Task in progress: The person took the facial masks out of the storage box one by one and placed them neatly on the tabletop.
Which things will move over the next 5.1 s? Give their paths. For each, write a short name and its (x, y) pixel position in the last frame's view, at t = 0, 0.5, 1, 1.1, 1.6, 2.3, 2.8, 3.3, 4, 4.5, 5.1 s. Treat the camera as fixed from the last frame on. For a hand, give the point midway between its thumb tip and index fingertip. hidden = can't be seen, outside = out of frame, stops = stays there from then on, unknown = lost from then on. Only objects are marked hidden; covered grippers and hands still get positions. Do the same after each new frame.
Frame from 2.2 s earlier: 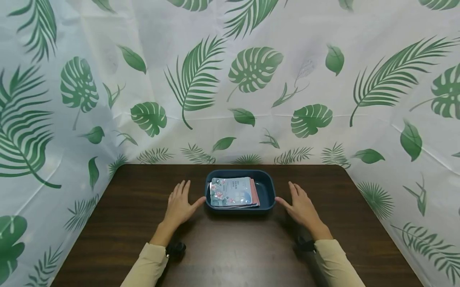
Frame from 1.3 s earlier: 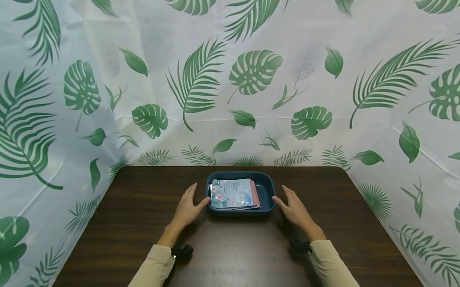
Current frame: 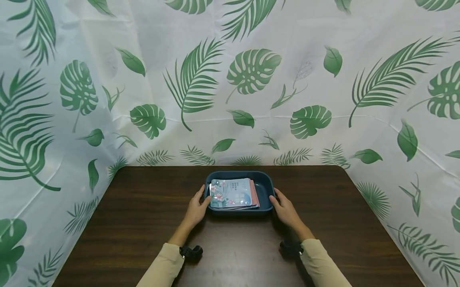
dark blue plastic storage box: (239, 192) (238, 192) (229, 193) (226, 193) (214, 194) stops
light blue floral facial mask packet: (231, 193) (231, 193) (231, 193) (231, 193) (231, 193) (231, 193) (231, 193) (231, 193) (207, 194) (202, 194) (203, 194)
left hand: (215, 190) (213, 190) (204, 192) (201, 192) (188, 194) stops
right hand: (280, 191) (277, 192) (268, 193) (266, 193) (253, 192) (254, 192) (254, 181) (244, 180) (231, 189) (228, 189) (227, 192)

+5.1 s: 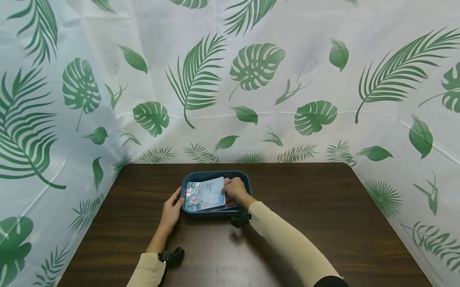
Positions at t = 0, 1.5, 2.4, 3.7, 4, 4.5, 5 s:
light blue floral facial mask packet: (205, 194) (221, 179) (254, 164) (271, 171) (269, 177) (269, 181) (269, 182)
right hand: (230, 190) (245, 174) (279, 162) (295, 169) (292, 175) (293, 179) (296, 178)

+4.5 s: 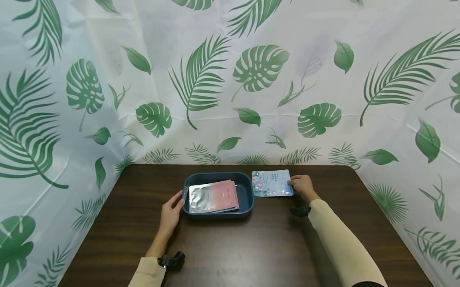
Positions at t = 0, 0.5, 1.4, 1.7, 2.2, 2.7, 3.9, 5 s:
right hand: (296, 182) (299, 181) (286, 170) (277, 168) (263, 171) (249, 174) (238, 189) (236, 193)

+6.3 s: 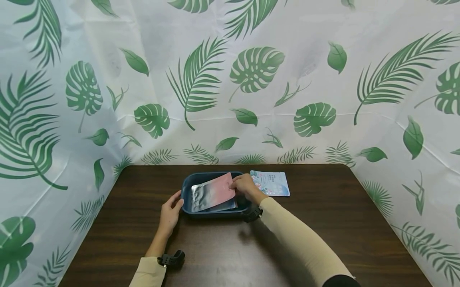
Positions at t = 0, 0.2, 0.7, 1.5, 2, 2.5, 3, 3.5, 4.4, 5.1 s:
pink and silver facial mask packet: (213, 192) (214, 191) (219, 188) (242, 173) (261, 166) (277, 168) (292, 173) (300, 181) (306, 185) (306, 186)
right hand: (237, 185) (238, 183) (242, 179) (267, 164) (287, 161) (305, 165) (319, 172) (328, 179) (336, 184) (325, 177)

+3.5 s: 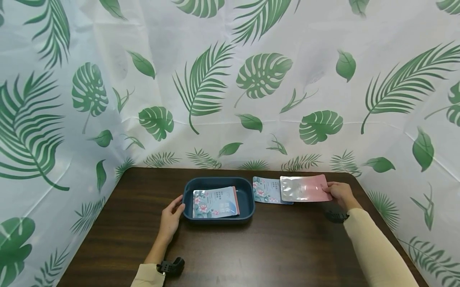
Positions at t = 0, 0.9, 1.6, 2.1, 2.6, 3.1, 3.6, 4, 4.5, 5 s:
right hand: (333, 187) (341, 193) (330, 185) (314, 179) (299, 174) (280, 173) (261, 177) (251, 181) (242, 189) (239, 197)

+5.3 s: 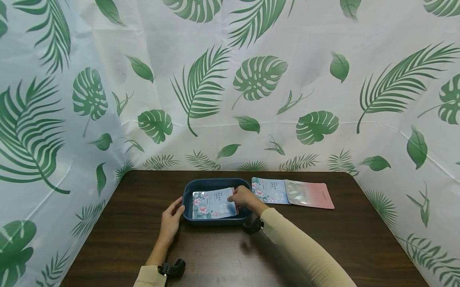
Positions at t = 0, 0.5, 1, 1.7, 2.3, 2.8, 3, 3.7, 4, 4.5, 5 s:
light blue floral facial mask packet: (213, 203) (211, 204) (209, 204) (211, 201) (213, 199) (218, 193) (222, 186) (240, 179) (248, 181) (261, 184) (274, 191)
right hand: (237, 201) (236, 202) (233, 201) (234, 199) (237, 194) (242, 189) (246, 184) (264, 178) (272, 180) (287, 183) (298, 191)

